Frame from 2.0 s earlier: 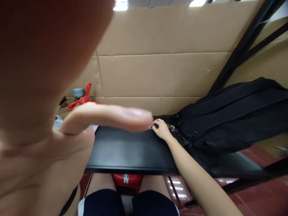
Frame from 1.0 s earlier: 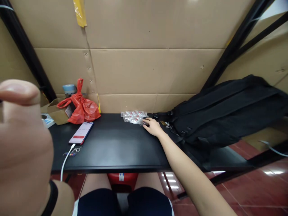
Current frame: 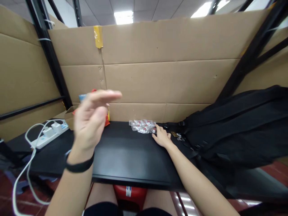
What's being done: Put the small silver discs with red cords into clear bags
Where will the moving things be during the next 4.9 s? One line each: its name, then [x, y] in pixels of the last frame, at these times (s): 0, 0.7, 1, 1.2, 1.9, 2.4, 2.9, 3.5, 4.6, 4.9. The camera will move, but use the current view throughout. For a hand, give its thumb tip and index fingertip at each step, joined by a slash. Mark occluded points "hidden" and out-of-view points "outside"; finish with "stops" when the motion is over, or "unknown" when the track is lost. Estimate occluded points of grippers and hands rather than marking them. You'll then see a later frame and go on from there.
clear plastic bag: hidden hidden [147, 127] [141, 127] [139, 136] [138, 132] [138, 125] [134, 121] [117, 124] [117, 124]
silver disc with red cord: hidden hidden hidden hidden [139, 134] [138, 136] [135, 142] stops
right hand: [163, 133]/[164, 125] [161, 134]/[162, 127] [162, 127]/[161, 126] [155, 121]/[154, 121] [150, 127]/[150, 128] [153, 124]/[152, 126] [150, 128]/[151, 123] [151, 128]/[152, 121] [153, 129]/[152, 127] [150, 131]/[152, 126]

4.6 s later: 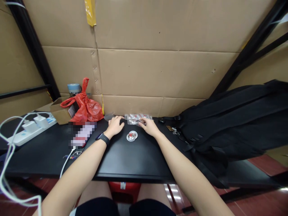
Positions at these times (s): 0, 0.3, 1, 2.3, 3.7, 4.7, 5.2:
clear plastic bag: [137, 121] [136, 121] [135, 128] [110, 115] hidden hidden hidden
clear plastic bag: hidden hidden hidden [138, 120] [140, 126] [136, 122] [137, 118]
left hand: [133, 122]/[135, 119] [141, 121]/[143, 120] [143, 131]/[144, 121] [124, 119]/[124, 117] [146, 124]/[146, 120] [143, 126]/[147, 120] [143, 132]/[146, 120]
right hand: [149, 123]/[148, 121] [147, 125]/[149, 120] [147, 120]/[146, 123] [150, 121]/[150, 118] [152, 118]/[152, 119] [149, 120]/[151, 118] [148, 123]/[148, 113]

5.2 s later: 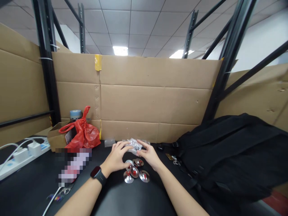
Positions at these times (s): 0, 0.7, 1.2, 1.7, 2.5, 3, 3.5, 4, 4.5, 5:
clear plastic bag: [135, 145] [111, 141] [110, 142] hidden hidden hidden hidden hidden hidden hidden
clear plastic bag: hidden [131, 148] [136, 153] [138, 152] [137, 155] [135, 148] [130, 143] [110, 140] [110, 140] hidden
silver disc with red cord: hidden hidden hidden hidden [136, 166] [138, 171] stops
left hand: [140, 161]/[144, 148] [121, 146]/[122, 143] [123, 148]/[126, 144] [131, 147]/[133, 145] [143, 157]/[144, 152] [141, 155]/[141, 148] [136, 150]/[139, 150] [123, 147]/[125, 144] [123, 148]/[124, 142] [127, 148]/[129, 140]
right hand: [146, 151]/[146, 139] [142, 151]/[140, 154] [147, 152]/[144, 150] [151, 144]/[149, 144] [147, 145]/[144, 147] [146, 148]/[148, 142] [144, 146]/[145, 143] [154, 148]/[151, 142] [154, 147]/[152, 143] [154, 141]/[153, 140]

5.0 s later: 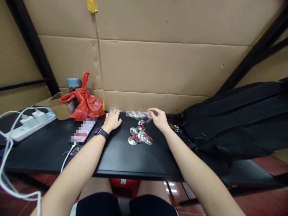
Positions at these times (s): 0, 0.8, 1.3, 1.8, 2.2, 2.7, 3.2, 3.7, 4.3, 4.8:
clear plastic bag: [144, 118] [140, 117] [141, 116] [137, 121] [137, 122] [136, 118] [136, 115] [115, 111] [114, 110] hidden
left hand: [130, 118]/[132, 112] [147, 122]/[156, 118] [148, 122]/[153, 113] [146, 118]/[141, 113] [143, 119]/[147, 117] [144, 119]/[143, 108] [144, 122]/[148, 121] [124, 115]/[126, 114] [128, 118]/[128, 116] [127, 118]/[127, 114]
right hand: [159, 111]/[157, 111] [154, 110]/[154, 109] [155, 110]/[155, 108] [150, 117]/[151, 108] [149, 121]/[147, 116] [150, 122]/[148, 110] [147, 121]/[146, 111] [151, 119]/[149, 114] [148, 119]/[147, 120] [155, 124]/[149, 118]

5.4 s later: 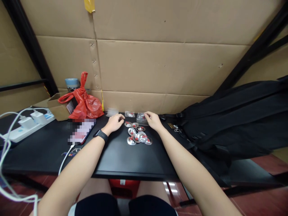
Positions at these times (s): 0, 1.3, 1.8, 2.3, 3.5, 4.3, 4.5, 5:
clear plastic bag: [142, 118] [137, 113] [140, 114] [112, 113] [115, 111] stops
left hand: [133, 120]/[134, 119] [142, 115]/[139, 114] [146, 125]/[148, 119] [118, 118]/[121, 119] [126, 113]/[126, 113] [125, 115]/[128, 106] [126, 115]/[128, 107] [127, 114]/[128, 112]
right hand: [155, 114]/[152, 116] [148, 116]/[149, 111] [150, 116]/[153, 109] [154, 114]/[154, 111] [154, 121]/[152, 117] [157, 125]/[151, 120] [156, 125]/[151, 120] [155, 120]/[154, 119]

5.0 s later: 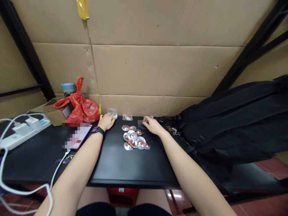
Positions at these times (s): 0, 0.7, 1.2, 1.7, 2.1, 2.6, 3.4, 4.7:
clear plastic bag: [142, 124] [136, 125] [140, 119] [140, 121] [134, 118] [112, 115] stops
clear plastic bag: [148, 118] [148, 118] [148, 118] [148, 118] [148, 118] [148, 118] [147, 121] [139, 121]
left hand: [125, 118]/[126, 116] [125, 120]/[126, 118] [128, 122]/[130, 120] [146, 126]/[151, 120] [145, 124]/[145, 125] [123, 118]/[125, 122] [126, 121]/[126, 118] [128, 123]/[130, 119]
right hand: [153, 123]/[152, 122] [150, 117]/[153, 119] [157, 111]/[157, 116] [153, 113]/[154, 117] [147, 123]/[148, 118] [156, 122]/[155, 119] [158, 123]/[156, 120] [154, 112]/[153, 115]

